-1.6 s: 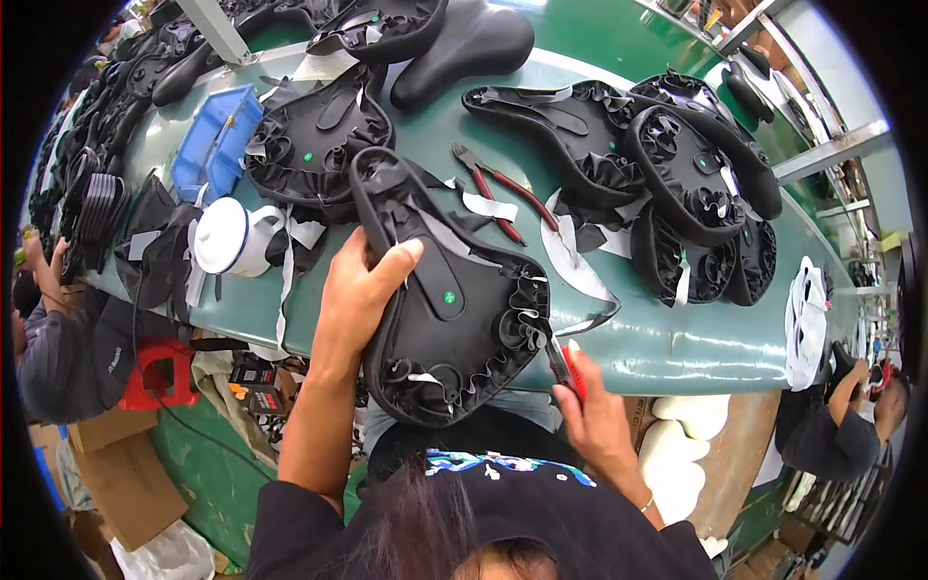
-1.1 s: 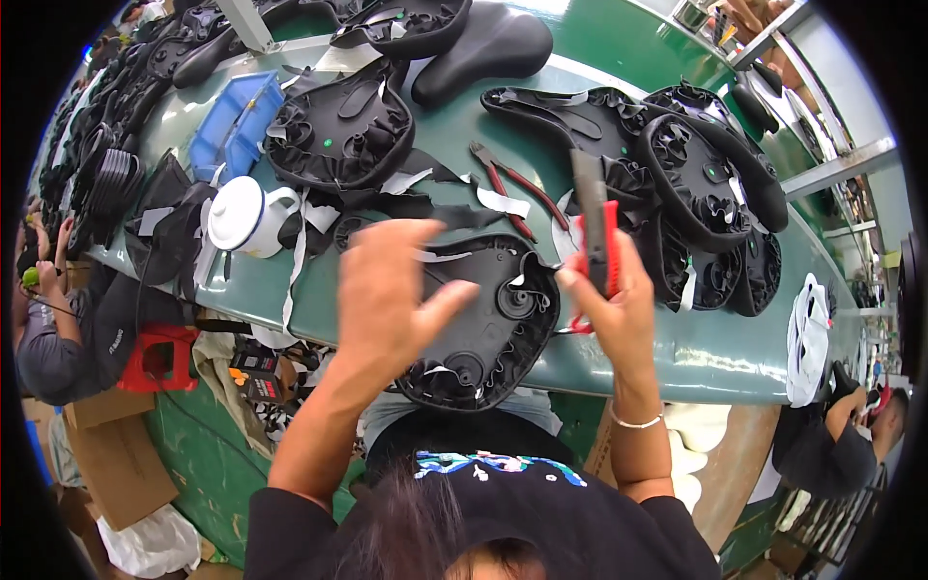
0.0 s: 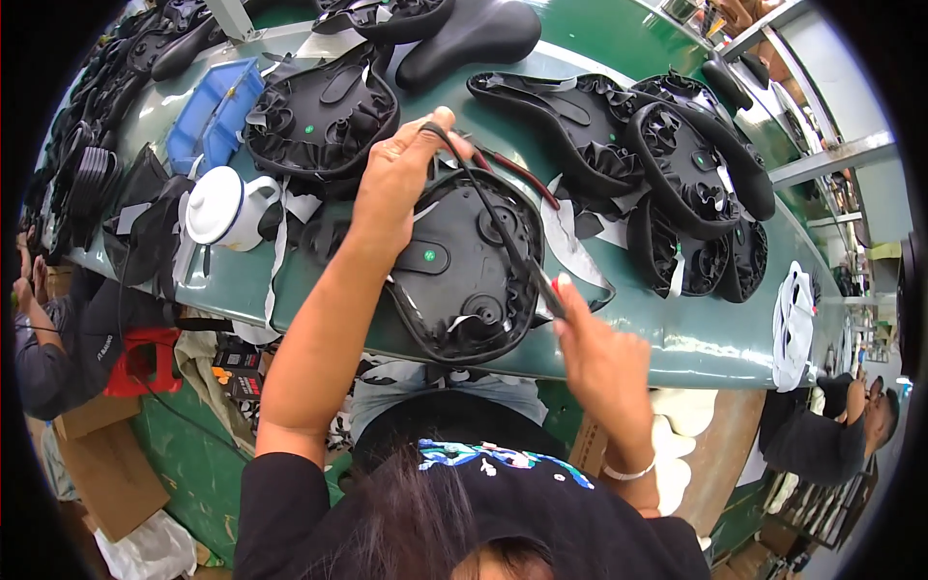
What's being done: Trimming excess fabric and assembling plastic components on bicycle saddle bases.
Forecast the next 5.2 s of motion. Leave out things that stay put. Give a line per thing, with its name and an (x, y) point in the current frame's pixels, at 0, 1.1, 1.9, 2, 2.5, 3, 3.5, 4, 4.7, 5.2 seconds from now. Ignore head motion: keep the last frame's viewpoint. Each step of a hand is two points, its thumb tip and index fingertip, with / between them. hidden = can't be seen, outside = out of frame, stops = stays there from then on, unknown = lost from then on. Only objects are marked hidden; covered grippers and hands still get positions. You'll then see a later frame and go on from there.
red utility knife: (551, 294) (568, 309) (767, 257) (700, 134) outside (592, 304) (564, 302) (550, 263) (558, 263) (580, 278)
black bicycle saddle: (452, 264) (452, 264) (526, 58) outside outside outside hidden hidden hidden hidden
black bicycle saddle: (392, 16) (392, 16) (392, 16) (392, 16) (395, 4) (473, 240) (457, 268) (440, 299) (460, 301) (464, 283)
black fabric strip: (476, 186) (477, 188) (429, 172) (559, 130) (495, 194) hidden hidden hidden hidden hidden
left hand: (445, 120)/(454, 154) (450, 68)/(459, 121) (449, 84)/(451, 100) (525, 133)/(511, 149) (484, 132)/(484, 142) (456, 154)/(458, 152) (473, 180)/(458, 188) (388, 225)/(375, 222) (528, 218)/(486, 241) (480, 171)/(442, 158)
right hand: (563, 324)/(565, 275) (591, 348)/(582, 295) (714, 236)/(763, 224) (649, 119)/(681, 104) (449, 1)/(457, 1) (568, 328)/(585, 286) (567, 336)/(566, 286) (547, 288)/(581, 227) (573, 316)/(573, 259) (581, 308)/(579, 256)

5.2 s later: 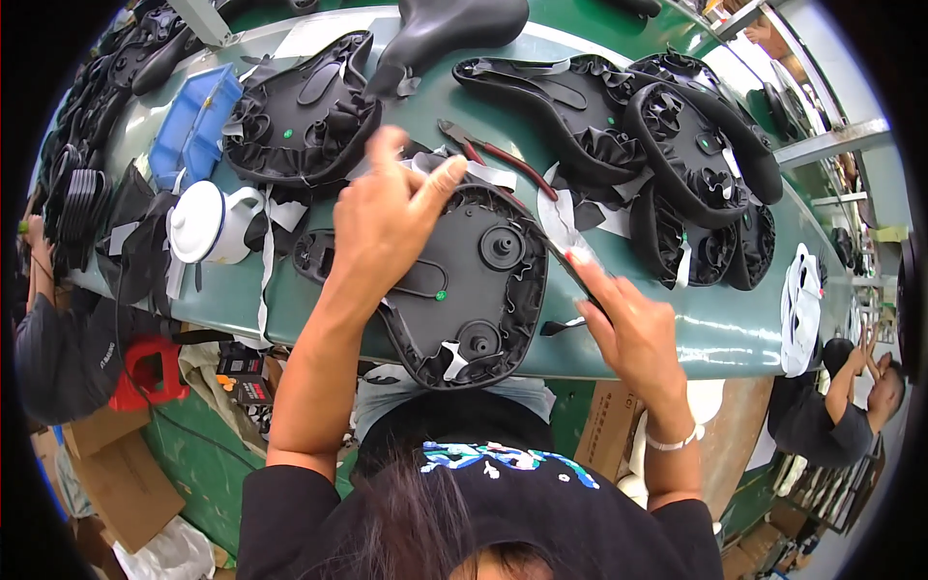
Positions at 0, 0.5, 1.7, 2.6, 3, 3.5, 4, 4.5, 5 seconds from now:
red utility knife: (576, 274) (584, 339) (579, 243) (572, 322) (552, 344) (556, 244) (696, 32) outside (529, 10)
black bicycle saddle: (452, 287) (452, 297) (472, 302) (465, 329) (471, 295) (453, 279) outside outside outside
black bicycle saddle: (668, 5) (668, 5) (668, 5) (668, 5) (668, 5) (668, 5) (668, 5) outside outside
left hand: (459, 167)/(420, 155) (441, 208)/(422, 211) (357, 214)/(394, 229) (420, 382)/(390, 307) (464, 323)/(399, 264) (434, 323)/(365, 271) (395, 41)/(409, 30) (490, 144)/(486, 144) (395, 88)/(427, 88)
right hand: (578, 305)/(573, 251) (575, 352)/(599, 291) (601, 273)/(575, 231) (583, 352)/(581, 299) (542, 378)/(572, 325) (553, 279)/(597, 223) (651, 39)/(656, 33) outside (524, 26)/outside

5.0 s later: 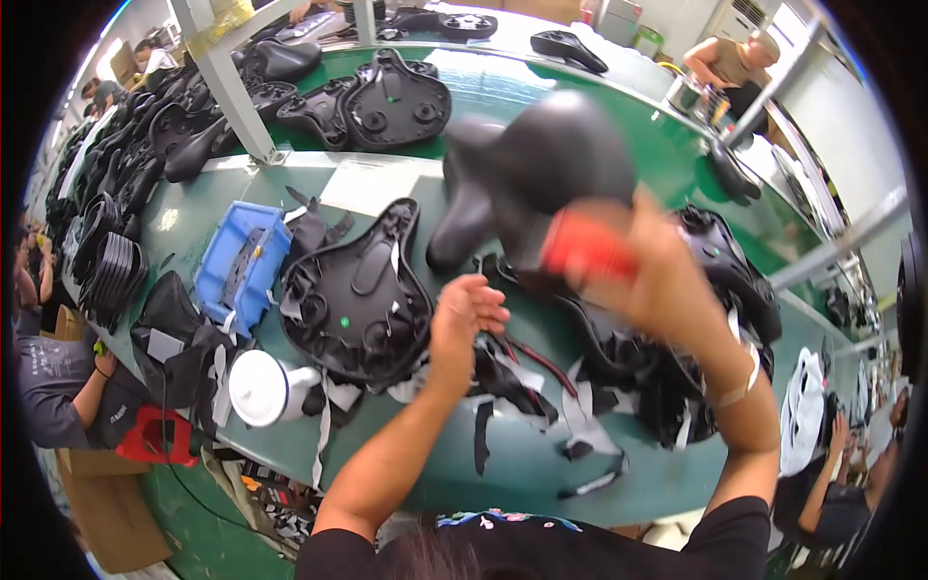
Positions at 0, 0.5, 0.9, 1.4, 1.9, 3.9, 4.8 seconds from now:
red utility knife: (587, 249) (616, 451) (567, 460) (615, 476) (603, 491) (614, 464) (570, 535)
black bicycle saddle: (548, 174) (474, 450) (476, 453) (481, 482) (500, 483) (537, 479) (525, 473)
left hand: (456, 292)/(482, 285) (472, 399)/(472, 378) (484, 404)/(472, 391) (454, 446)/(422, 419) (547, 469)/(520, 471) (454, 357)/(438, 358) (533, 522)/(507, 487)
right hand: (581, 267)/(565, 232) (600, 475)/(614, 436) (582, 492)/(572, 465) (607, 498)/(630, 458) (596, 504)/(604, 473) (638, 495)/(629, 459) (576, 531)/(593, 493)

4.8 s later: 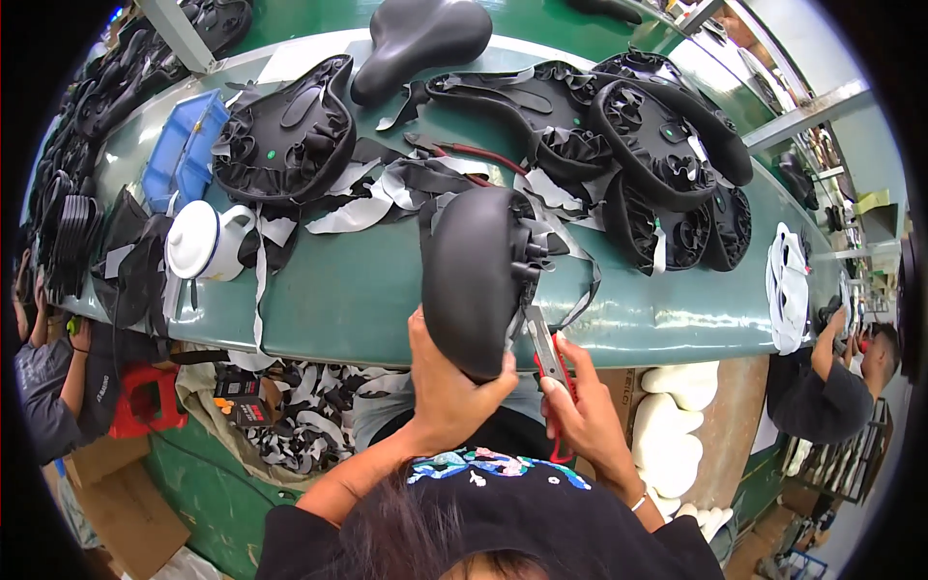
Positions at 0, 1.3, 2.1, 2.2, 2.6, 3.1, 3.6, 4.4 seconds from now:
red utility knife: (551, 377) outside (516, 188) (464, 341) (566, 271) (529, 333) (574, 208) (529, 304)
black bicycle saddle: (478, 283) outside outside outside hidden hidden hidden hidden
black bicycle saddle: hidden outside (494, 60) (456, 173) (411, 272) (417, 294) (420, 311) (428, 324)
black and white fabric strip: hidden hidden hidden hidden hidden hidden (529, 259) (450, 252)
left hand: (501, 354)/(460, 304) (494, 169)/(487, 162) (406, 101)/(435, 101) (396, 126)/(420, 120) (388, 189)/(385, 190) (373, 215)/(370, 222) (339, 285)/(307, 271) (481, 226)/(461, 250)
right hand: (558, 371)/(569, 323) outside (574, 183)/(540, 143) (523, 324)/(479, 297) (567, 296)/(572, 233) (533, 367)/(539, 311) (565, 220)/(577, 180) (532, 336)/(529, 285)

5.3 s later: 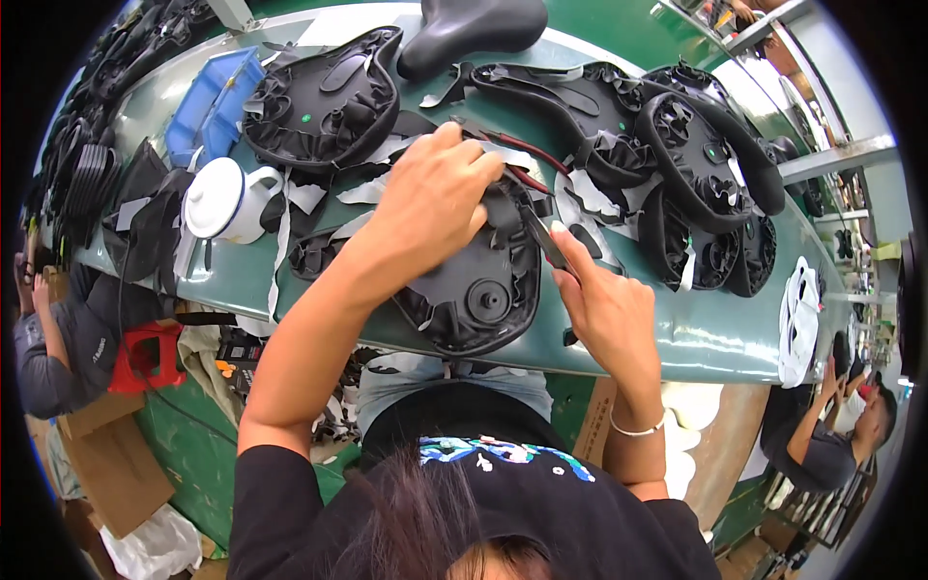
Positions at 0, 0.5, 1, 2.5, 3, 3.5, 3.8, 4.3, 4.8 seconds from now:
red utility knife: (548, 244) (544, 219) (593, 309) (594, 300) (624, 337) (560, 332) (581, 353) (739, 210) (553, 278)
black bicycle saddle: (461, 283) (483, 297) (483, 297) (472, 253) (478, 268) (469, 278) (464, 281) (519, 150) outside
black bicycle saddle: (476, 26) (476, 26) (476, 26) (476, 26) (476, 26) (476, 26) (476, 26) (476, 26) (487, 5)
black and white fabric strip: (500, 207) (419, 221) (472, 242) (416, 203) (375, 162) (361, 188) (361, 188) hidden hidden
left hand: (490, 182)/(487, 159) (377, 202)/(433, 229) (417, 255)/(438, 214) (499, 271)/(482, 258) (391, 183)/(368, 152) (516, 311)/(517, 303) (515, 284)/(513, 272) (396, 100)/(407, 132) (465, 62)/(421, 29)
right hand: (560, 285)/(561, 232) (593, 246)/(563, 216) (621, 348)/(602, 300) (583, 319)/(595, 269) (600, 356)/(633, 307) (568, 352)/(544, 316) (614, 381)/(595, 344) (692, 183)/(715, 176) (532, 304)/(546, 282)

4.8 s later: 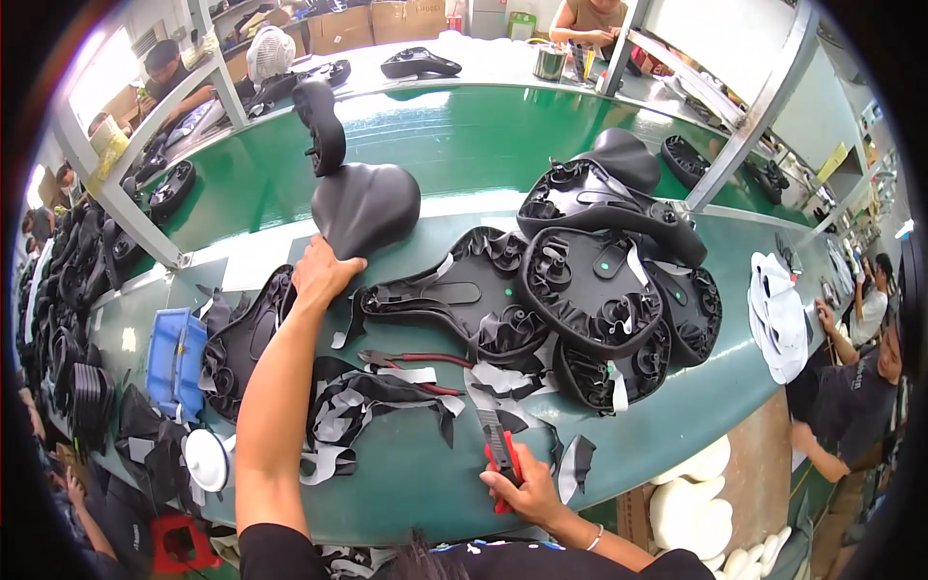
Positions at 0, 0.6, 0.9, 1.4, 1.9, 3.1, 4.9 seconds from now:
red utility knife: (499, 452) (530, 438) (524, 475) (503, 506) (499, 408) (492, 480) (577, 536)
black bicycle saddle: (364, 207) (432, 484) (392, 493) (395, 498) (412, 506) (398, 522) (398, 522)
black and white fabric strip: hidden hidden hidden hidden (480, 449) (368, 445) (375, 490)
left hand: (366, 273)/(322, 247) (274, 486)/(361, 469) (341, 463)/(345, 444) (345, 456)/(349, 442) (351, 503)/(307, 491) (360, 456)/(374, 450) (327, 439)/(317, 424)
right hand: (485, 482)/(495, 456) (521, 453)/(523, 424) (527, 491)/(523, 453) (508, 524)/(501, 490) (496, 430)/(497, 374) (518, 506)/(504, 470) (571, 552)/(578, 520)

